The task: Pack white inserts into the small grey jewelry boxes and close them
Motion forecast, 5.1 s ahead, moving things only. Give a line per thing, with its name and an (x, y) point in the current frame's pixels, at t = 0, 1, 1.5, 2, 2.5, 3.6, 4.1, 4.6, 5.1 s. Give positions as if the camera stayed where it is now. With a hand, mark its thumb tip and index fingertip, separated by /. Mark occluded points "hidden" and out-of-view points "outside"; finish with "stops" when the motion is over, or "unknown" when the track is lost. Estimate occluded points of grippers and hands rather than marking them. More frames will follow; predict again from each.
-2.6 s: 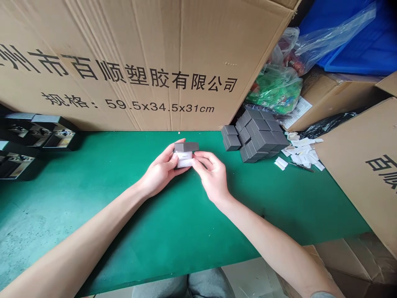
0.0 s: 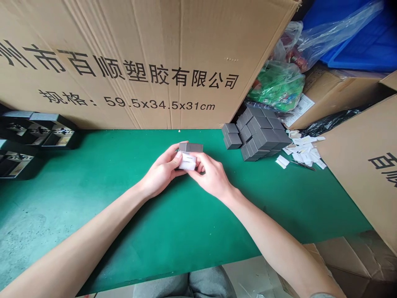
left hand: (184, 151)/(189, 144) (185, 157)/(187, 152) (193, 170)/(190, 149) (194, 171)/(187, 157) (192, 171)/(186, 157) (192, 167)/(187, 156) (192, 170)/(187, 159) (193, 168)/(190, 154) (191, 168)/(185, 154)
right hand: (188, 168)/(186, 157) (189, 168)/(194, 157) (188, 170)/(194, 156) (187, 171)/(194, 158) (187, 172)/(191, 158) (189, 169)/(192, 158) (190, 171)/(190, 159) (192, 168)/(194, 158) (192, 169)/(194, 159)

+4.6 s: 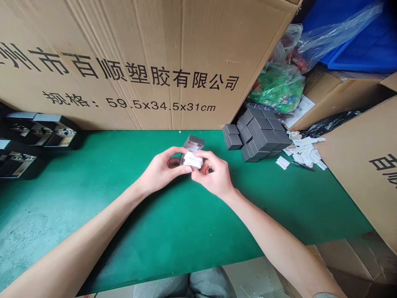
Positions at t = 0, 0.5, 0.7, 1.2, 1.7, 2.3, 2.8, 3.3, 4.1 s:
left hand: (193, 168)/(191, 155) (192, 169)/(186, 155) (192, 170)/(184, 158) (190, 168)/(185, 161) (190, 169)/(184, 160) (192, 168)/(185, 159) (189, 166)/(184, 157) (189, 170)/(188, 157) (193, 173)/(193, 159)

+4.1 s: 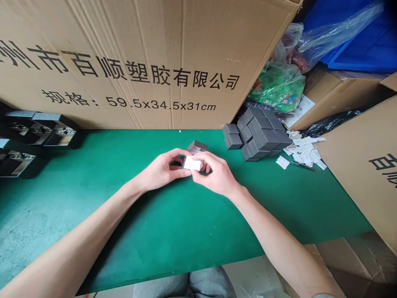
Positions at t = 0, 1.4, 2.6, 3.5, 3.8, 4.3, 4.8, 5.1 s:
small grey hinged jewelry box: (195, 154) (196, 155) (190, 155) (186, 155) (185, 152) (185, 152) (183, 154) (189, 154)
white jewelry box insert: (193, 164) (193, 165) (189, 161) (187, 162) (186, 159) (186, 158) (185, 161) (187, 162)
left hand: (194, 173)/(193, 158) (193, 173)/(187, 160) (191, 160)/(194, 151) (188, 161)/(194, 156) (187, 157)/(189, 157) (187, 156)/(189, 156) (189, 159)/(189, 152) (193, 163)/(191, 154)
right hand: (194, 171)/(192, 163) (193, 172)/(189, 164) (191, 169)/(188, 157) (193, 160)/(195, 160) (195, 160)/(191, 156) (195, 162)/(192, 162) stops

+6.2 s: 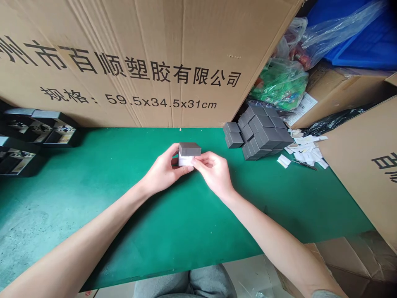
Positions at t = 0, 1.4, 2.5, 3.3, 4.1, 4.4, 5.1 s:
small grey hinged jewelry box: (189, 153) (192, 154) (188, 152) (192, 155) (189, 156) (181, 149) (184, 154)
left hand: (196, 167)/(192, 151) (197, 166)/(194, 152) (192, 155)/(192, 148) (193, 161)/(193, 157) (192, 156)/(196, 153) (186, 149)/(188, 146) (194, 167)/(191, 154)
right hand: (191, 159)/(195, 161) (198, 157)/(191, 159) (195, 155)/(194, 157) (195, 157)/(194, 162) (191, 157)/(194, 154) (190, 160)/(190, 151) (192, 168)/(190, 156)

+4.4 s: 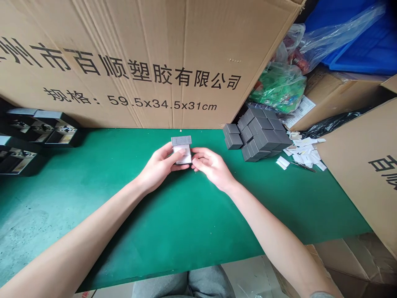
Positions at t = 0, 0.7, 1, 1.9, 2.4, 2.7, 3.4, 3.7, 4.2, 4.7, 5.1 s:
small grey hinged jewelry box: (182, 150) (184, 155) (183, 155) (184, 157) (186, 159) (190, 160) stops
white jewelry box insert: (184, 157) (185, 160) (184, 160) (187, 165) stops
left hand: (186, 150)/(188, 147) (195, 168)/(191, 155) (195, 167)/(191, 156) (192, 157)/(194, 154) (194, 159)/(195, 158) (196, 163)/(198, 160) (195, 160)/(196, 160) (195, 161)/(195, 160) (194, 161)/(194, 160) stops
right hand: (190, 161)/(190, 152) (192, 169)/(190, 157) (192, 168)/(189, 156) (193, 162)/(191, 156) (193, 164)/(193, 158) (193, 167)/(194, 160) (195, 164)/(193, 161) (194, 164)/(193, 161) (195, 163)/(192, 159) (191, 161)/(192, 158) (190, 162)/(193, 159)

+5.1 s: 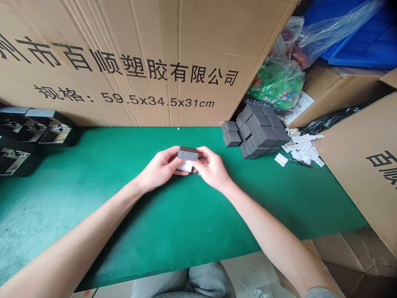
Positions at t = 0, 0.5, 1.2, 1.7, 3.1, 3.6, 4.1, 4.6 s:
small grey hinged jewelry box: (187, 157) (186, 155) (189, 157) (188, 157) (178, 149) stops
white jewelry box insert: (185, 166) (185, 164) (186, 166) (186, 165) (175, 156) stops
left hand: (189, 157)/(191, 158) (188, 154)/(192, 153) (190, 157)/(194, 154) (189, 154)/(189, 160) (180, 146)/(180, 154) stops
right hand: (188, 160)/(191, 157) (190, 157)/(190, 154) (189, 159)/(192, 157) (189, 157)/(188, 160) (296, 151)/(299, 148) (284, 143)/(288, 137) (284, 143)/(291, 136) (287, 140)/(288, 135)

